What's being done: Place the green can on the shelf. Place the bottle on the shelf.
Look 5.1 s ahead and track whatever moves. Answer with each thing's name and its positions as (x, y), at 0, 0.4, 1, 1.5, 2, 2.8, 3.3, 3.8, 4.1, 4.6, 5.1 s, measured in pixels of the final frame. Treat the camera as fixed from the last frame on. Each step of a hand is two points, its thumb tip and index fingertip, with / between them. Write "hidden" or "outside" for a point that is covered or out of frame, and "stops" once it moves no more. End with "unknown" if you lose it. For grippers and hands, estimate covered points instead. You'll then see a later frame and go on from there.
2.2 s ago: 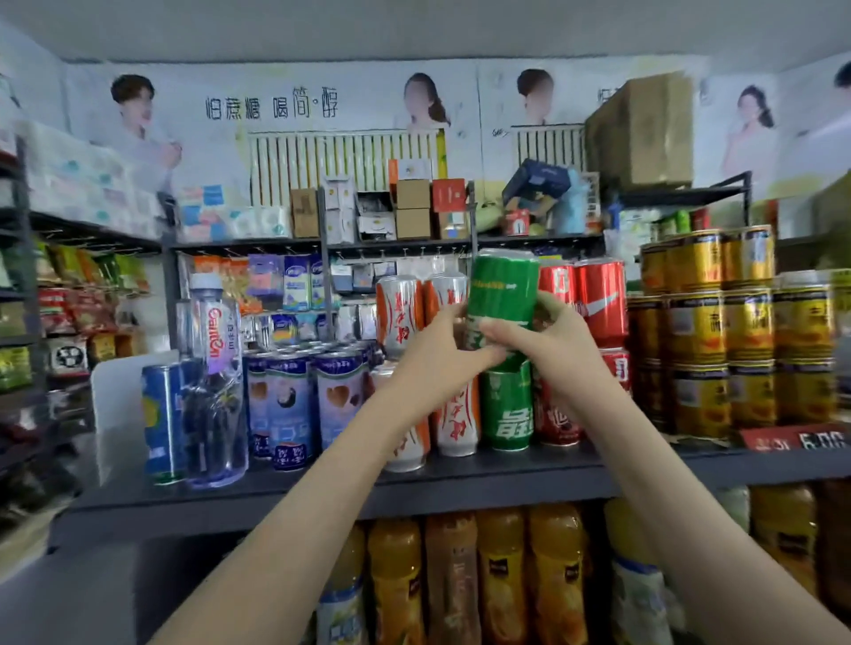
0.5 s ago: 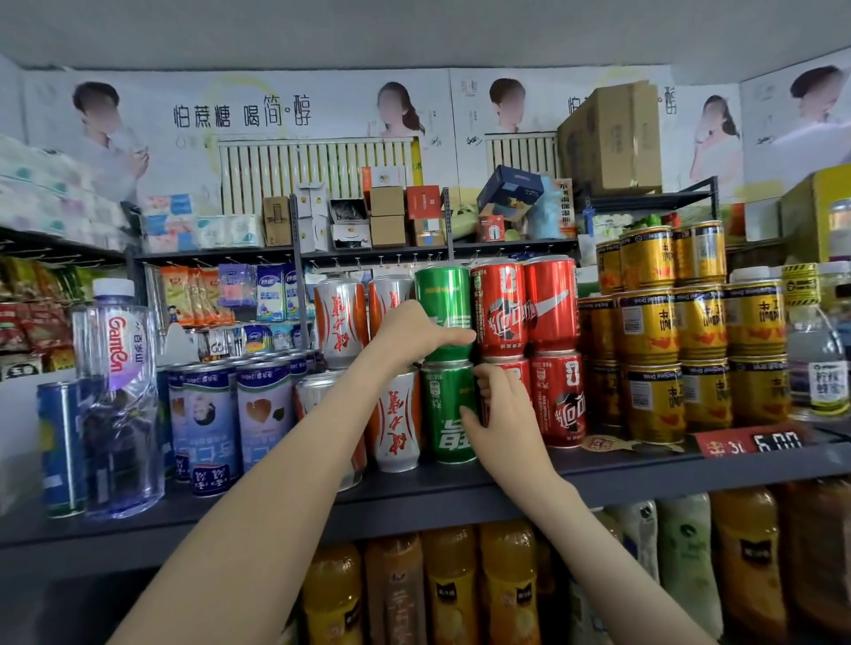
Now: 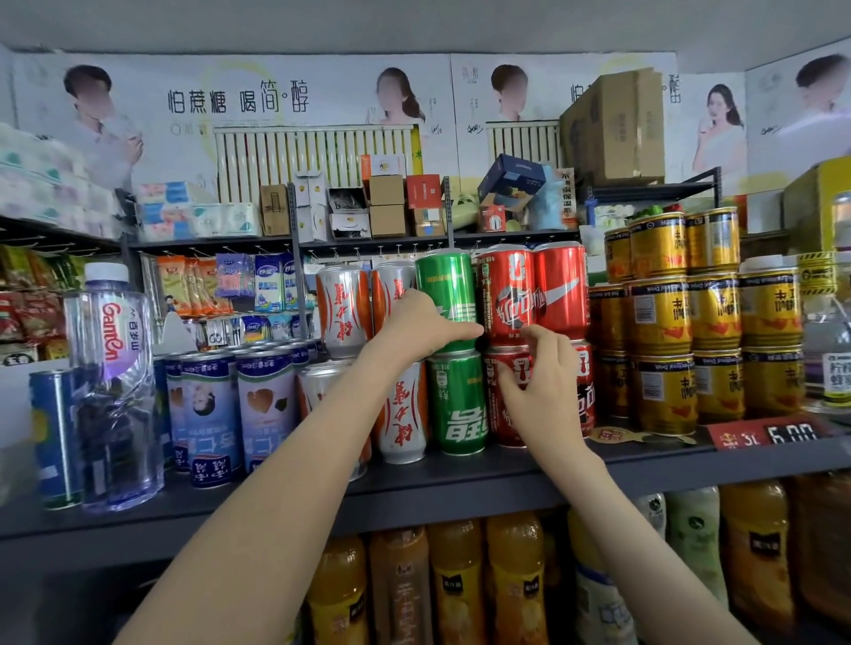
tall Ganten water bottle: (116, 386) (116, 386) (116, 386) (116, 386) (116, 375) (224, 442) outside outside outside outside outside
left hand: (489, 333)/(448, 314) (482, 327)/(422, 292) (477, 350)/(438, 295) (120, 415)/(58, 392) (138, 429)/(80, 418) (215, 586)/(195, 499) outside outside outside outside outside
right hand: (501, 361)/(522, 325) (508, 359)/(533, 320) (500, 393)/(515, 360) (337, 441)/(347, 403) (218, 472)/(218, 436) (166, 496)/(214, 456) outside outside outside outside outside

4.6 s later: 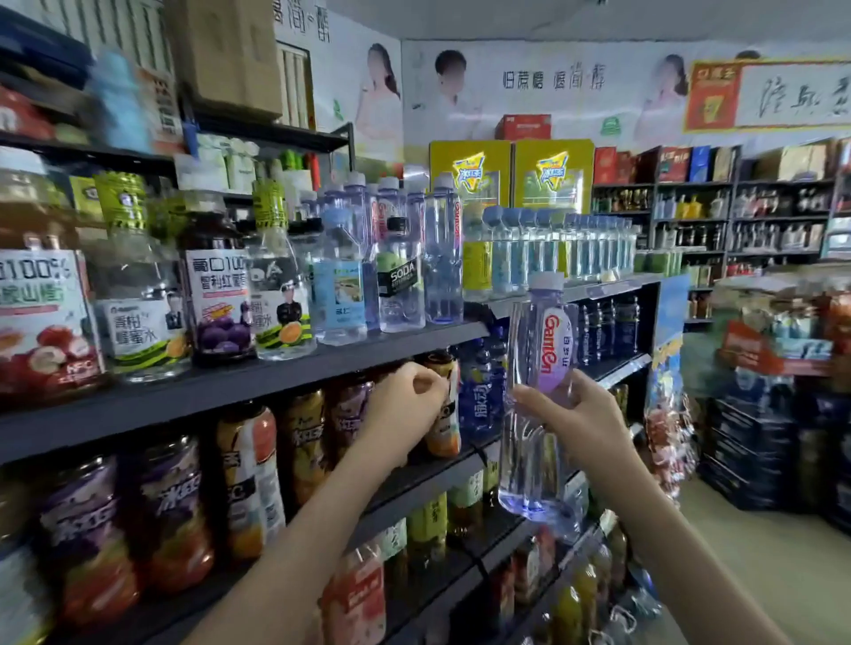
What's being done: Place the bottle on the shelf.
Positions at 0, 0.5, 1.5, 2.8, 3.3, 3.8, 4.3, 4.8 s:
tall Ganten water bottle: (537, 396) (525, 295) (419, 255) (411, 252) stops
black-capped SODA bottle: (399, 275) (404, 270) (356, 265) (416, 284) (447, 277) (365, 276) (330, 283) (330, 286)
blue-label water bottle: (339, 279) (339, 279) (339, 279) (339, 279) (339, 258) (314, 246) (319, 278) (487, 267)
left hand: (444, 377)/(446, 383) (425, 271)/(377, 249) (402, 273)/(354, 247) (432, 309)/(388, 249) (366, 281)/(311, 245) (353, 252)/(302, 235) (361, 282)/(313, 274) (500, 303)/(461, 259)
right hand: (514, 393)/(524, 383) (517, 291)/(521, 288) (419, 250)/(435, 230) (416, 287)/(420, 295) (447, 284)/(455, 283) (371, 278)/(382, 262) (352, 291)/(357, 267) (494, 285)/(487, 270)

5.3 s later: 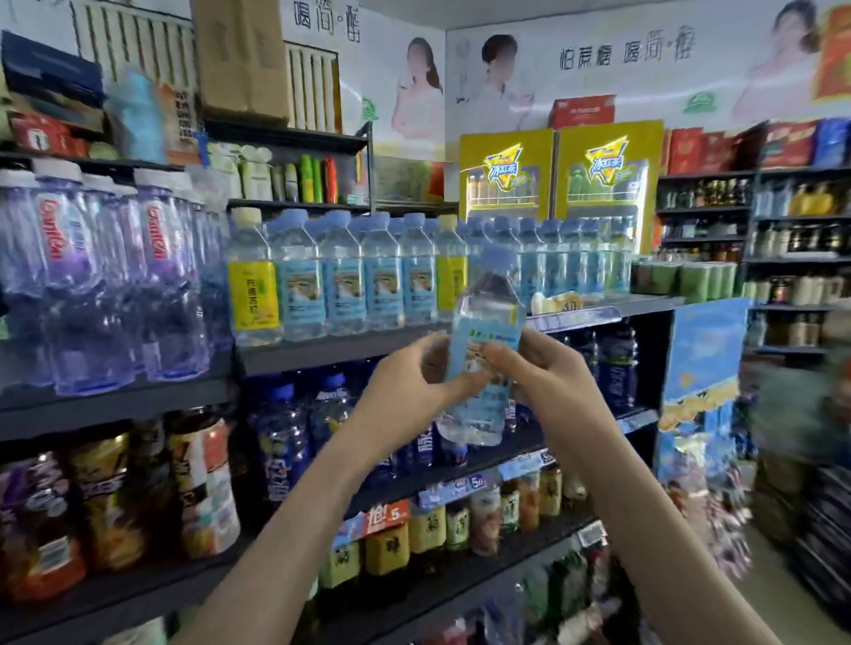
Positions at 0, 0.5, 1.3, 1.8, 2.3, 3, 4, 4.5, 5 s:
blue-label water bottle: (481, 346) (581, 294) (499, 274) (462, 281) (432, 280) (411, 278) (411, 278) hidden hidden
yellow-label lemon soda bottle: (451, 270) (451, 270) (467, 262) (475, 249) (400, 273) (389, 272) (521, 284) (707, 287) (712, 253)
left hand: (495, 370)/(474, 340) (557, 299)/(556, 263) (479, 256)/(452, 230) (493, 248)/(460, 206) (431, 260)/(386, 237) (395, 295)/(360, 243) (502, 302)/(494, 291) (656, 292)/(645, 289) (643, 248)/(623, 221)
right hand: (485, 345)/(478, 330) (576, 294)/(595, 282) (535, 277)/(545, 258) (509, 279)/(518, 265) (442, 278)/(474, 262) (374, 288)/(402, 295) (515, 278)/(520, 287) (704, 279)/(705, 283) (708, 251)/(710, 256)

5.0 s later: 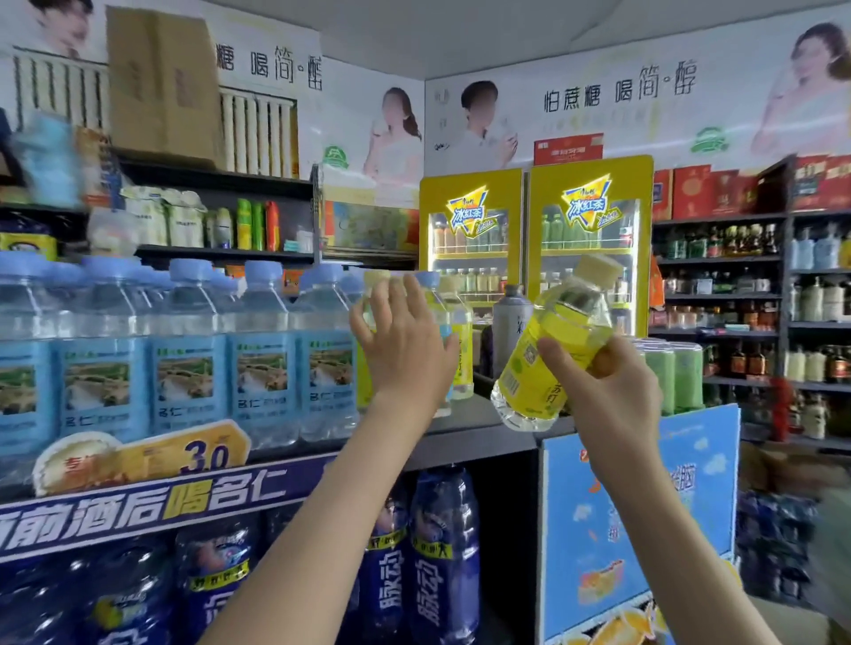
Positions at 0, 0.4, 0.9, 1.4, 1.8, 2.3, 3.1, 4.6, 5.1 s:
yellow-label lemon soda bottle: (558, 343) (526, 346) (445, 347) (413, 345) stops
blue-label water bottle: (433, 326) (447, 328) (399, 328) (393, 366) (390, 385) (210, 391) hidden outside hidden
left hand: (451, 323)/(405, 269) (474, 334)/(428, 278) (436, 304)/(368, 249) (436, 332)/(349, 283) (434, 348)/(348, 296) (211, 410)/(203, 371) unknown
right hand: (548, 336)/(562, 347) (530, 329)/(542, 346) (447, 339)/(475, 338) (415, 352)/(448, 335) (413, 376)/(406, 352) (200, 419)/(210, 361) unknown

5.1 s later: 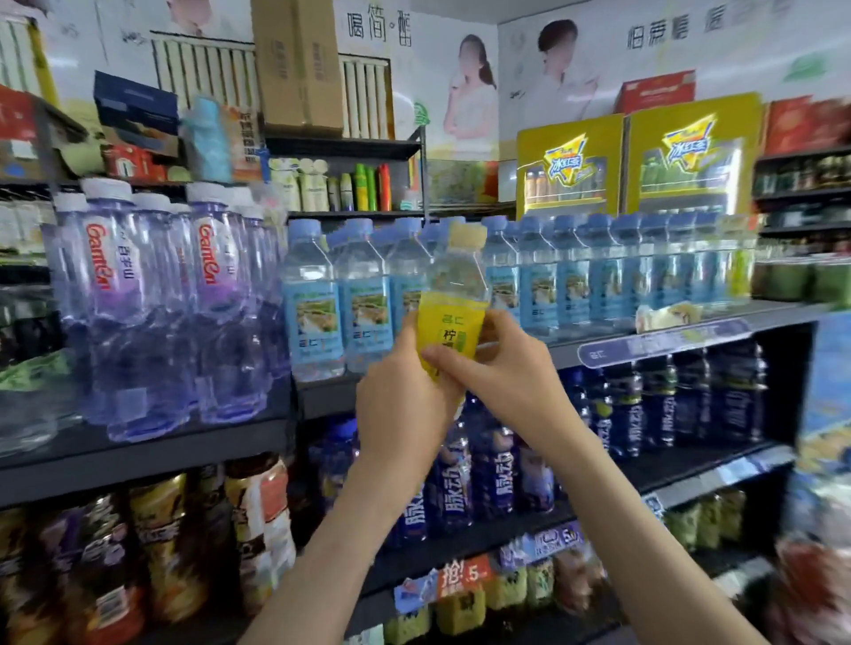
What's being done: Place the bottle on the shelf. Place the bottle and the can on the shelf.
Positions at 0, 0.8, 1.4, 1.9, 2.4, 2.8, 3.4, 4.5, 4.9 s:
yellow-label lemon soda bottle: (452, 317) outside (753, 261) (735, 261) (735, 261) hidden hidden hidden hidden
left hand: (450, 341)/(417, 302) (806, 305)/(789, 275) (753, 285)/(749, 259) (776, 304)/(760, 292) (791, 435)/(767, 419) (746, 591)/(722, 583) outside unknown
right hand: (427, 346)/(455, 323) outside (769, 264)/(773, 250) (789, 298)/(786, 279) (787, 422)/(777, 416) (737, 558)/(726, 552) outside unknown

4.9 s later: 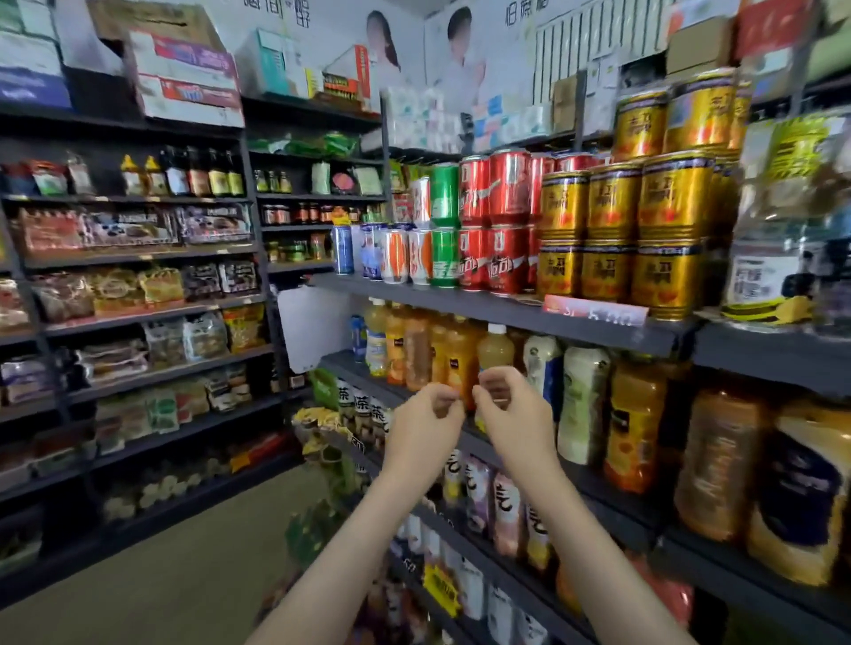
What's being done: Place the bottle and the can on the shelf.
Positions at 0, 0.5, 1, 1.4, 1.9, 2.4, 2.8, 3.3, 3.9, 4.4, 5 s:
yellow juice bottle with blue label: (496, 359) (488, 373) (484, 382) (377, 351) (344, 341) (337, 329) (348, 324) (266, 289) stops
slim blue can with lemon picture: (359, 338) (359, 338) (359, 338) (359, 338) (360, 332) (313, 321) (304, 323) (290, 281) (347, 246) stops
left hand: (457, 395)/(461, 388) (452, 375)/(457, 369) (427, 376)/(434, 371) (350, 339)/(349, 332) (364, 338)/(361, 329) (316, 324)/(315, 315) (308, 326)/(305, 315) (293, 284)/(294, 274) (344, 243)/(344, 244) (336, 253)/(334, 242) (347, 344)/(350, 337)
right hand: (476, 386)/(475, 378) (470, 383)/(508, 377) (466, 385)/(496, 388) (361, 358)/(392, 353) (337, 347)/(354, 342) (333, 335)/(349, 331) (345, 330)/(364, 327) (281, 289)/(286, 271) (338, 262)/(347, 254) (341, 258)/(351, 256) (355, 348)/(361, 336)

